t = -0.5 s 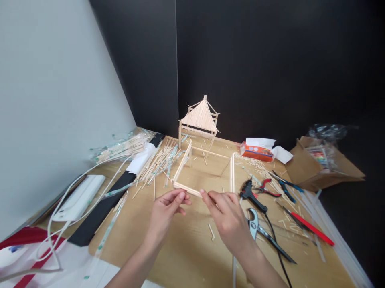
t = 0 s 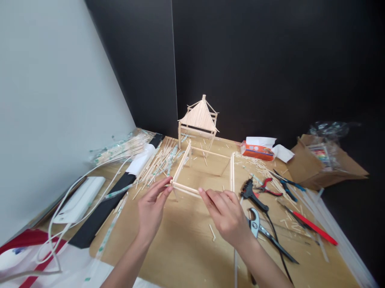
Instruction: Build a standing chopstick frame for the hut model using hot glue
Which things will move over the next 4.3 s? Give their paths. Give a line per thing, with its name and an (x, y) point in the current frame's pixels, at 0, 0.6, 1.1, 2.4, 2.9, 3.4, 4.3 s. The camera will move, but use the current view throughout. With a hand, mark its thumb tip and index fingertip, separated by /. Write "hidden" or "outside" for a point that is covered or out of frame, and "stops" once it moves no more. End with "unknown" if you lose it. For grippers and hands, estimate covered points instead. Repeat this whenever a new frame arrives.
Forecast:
pair of wooden chopsticks: (190, 190) (190, 190) (190, 190) (189, 190) (188, 188) (190, 188) (184, 211)
right hand: (212, 203)/(200, 190) (211, 204)/(199, 191) (212, 204)/(199, 190) (210, 204)/(199, 191) (204, 198)/(200, 189) (202, 200)/(198, 189) (197, 226)/(191, 211)

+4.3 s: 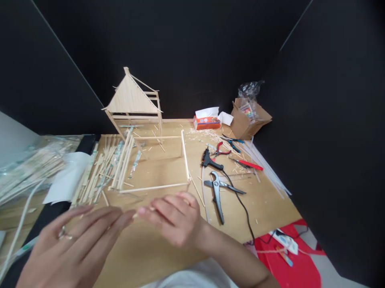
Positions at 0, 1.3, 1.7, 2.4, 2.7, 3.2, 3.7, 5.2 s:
pair of wooden chopsticks: (136, 214) (175, 220) stops
black hot glue gun: (208, 159) (208, 159) (208, 159) (209, 161) (213, 158) (238, 176) (210, 232) (202, 229)
silver cutter with black handles: (217, 186) (217, 188) (239, 187) (254, 185) stops
left hand: (110, 240)/(133, 215) (156, 236)/(165, 224) (155, 238)/(165, 224) (158, 235)/(167, 225) (157, 235)/(167, 224) (158, 236)/(166, 225) (162, 238)/(170, 226) (162, 236)/(170, 226)
right hand: (154, 221)/(142, 211) (212, 201)/(225, 181) (239, 200)/(244, 183) (217, 170)/(214, 161) (218, 167)/(218, 157) (234, 183)/(232, 182) (203, 239)/(204, 248) (198, 237)/(199, 235)

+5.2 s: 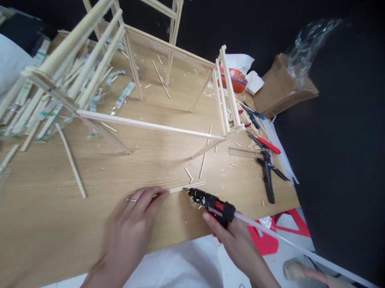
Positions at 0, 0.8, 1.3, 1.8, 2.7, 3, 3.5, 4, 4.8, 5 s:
pair of wooden chopsticks: (176, 190) (175, 190) (176, 190) (176, 190) (177, 190) (177, 190) (173, 191) (169, 192) (165, 193) (166, 193)
black hot glue gun: (214, 205) (232, 202) (234, 202) (234, 202) (210, 190) (210, 189) (209, 189) (214, 201) (172, 208) (171, 209)
left hand: (155, 205)/(167, 194) (157, 205)/(167, 195) (155, 205)/(166, 195) (155, 205)/(166, 194) (154, 204)/(167, 194) (154, 204)/(167, 194) (134, 210)/(149, 198) (130, 209)/(140, 198) stops
right hand: (206, 214)/(202, 209) (223, 208)/(224, 221) (226, 208)/(228, 222) (224, 207)/(228, 224) (212, 190)/(204, 185) (210, 189)/(204, 184) (209, 189)/(203, 184) (201, 203)/(203, 195) (169, 222)/(177, 219) (169, 221)/(178, 219)

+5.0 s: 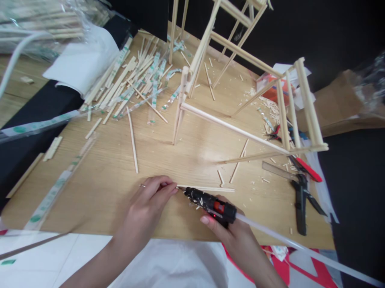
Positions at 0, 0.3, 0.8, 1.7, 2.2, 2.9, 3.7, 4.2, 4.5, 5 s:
black hot glue gun: (212, 205) (212, 204) (213, 204) (235, 207) (255, 211) (241, 207) (262, 212) (245, 199) stops
right hand: (204, 215)/(209, 216) (205, 214)/(209, 214) (205, 214)/(207, 212) (227, 215)/(227, 216) (248, 220)/(245, 226) (233, 216)/(232, 225) (246, 214)/(248, 218) (237, 198)/(237, 195) stops

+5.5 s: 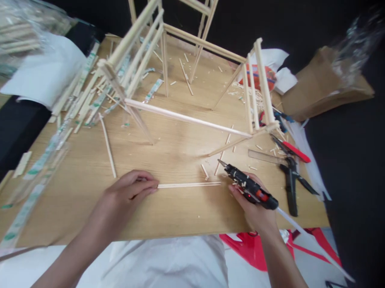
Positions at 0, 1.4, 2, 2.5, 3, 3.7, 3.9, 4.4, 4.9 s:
black hot glue gun: (251, 187) (248, 187) (242, 191) (249, 188) (228, 190) (220, 186) stops
right hand: (232, 186)/(235, 181) (231, 189)/(235, 182) (230, 192)/(232, 185) (235, 192)/(237, 187) (221, 194)/(219, 184) (219, 187)/(214, 185) stops

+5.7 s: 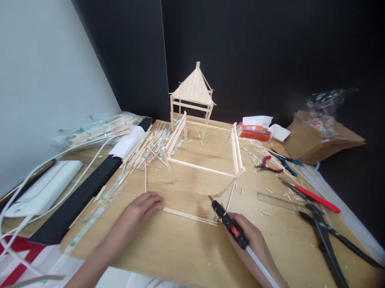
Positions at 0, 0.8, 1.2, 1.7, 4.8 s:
black hot glue gun: (230, 224) (268, 229) (270, 197) (266, 195) hidden
single wooden chopstick: (146, 179) (143, 179) (151, 163) hidden hidden
left hand: (160, 204)/(162, 204) (134, 193)/(132, 198) (145, 171)/(146, 168) (153, 154)/(163, 151) unknown
right hand: (230, 227)/(225, 221) (257, 233)/(257, 227) (263, 200)/(263, 198) (263, 203)/(264, 201) unknown

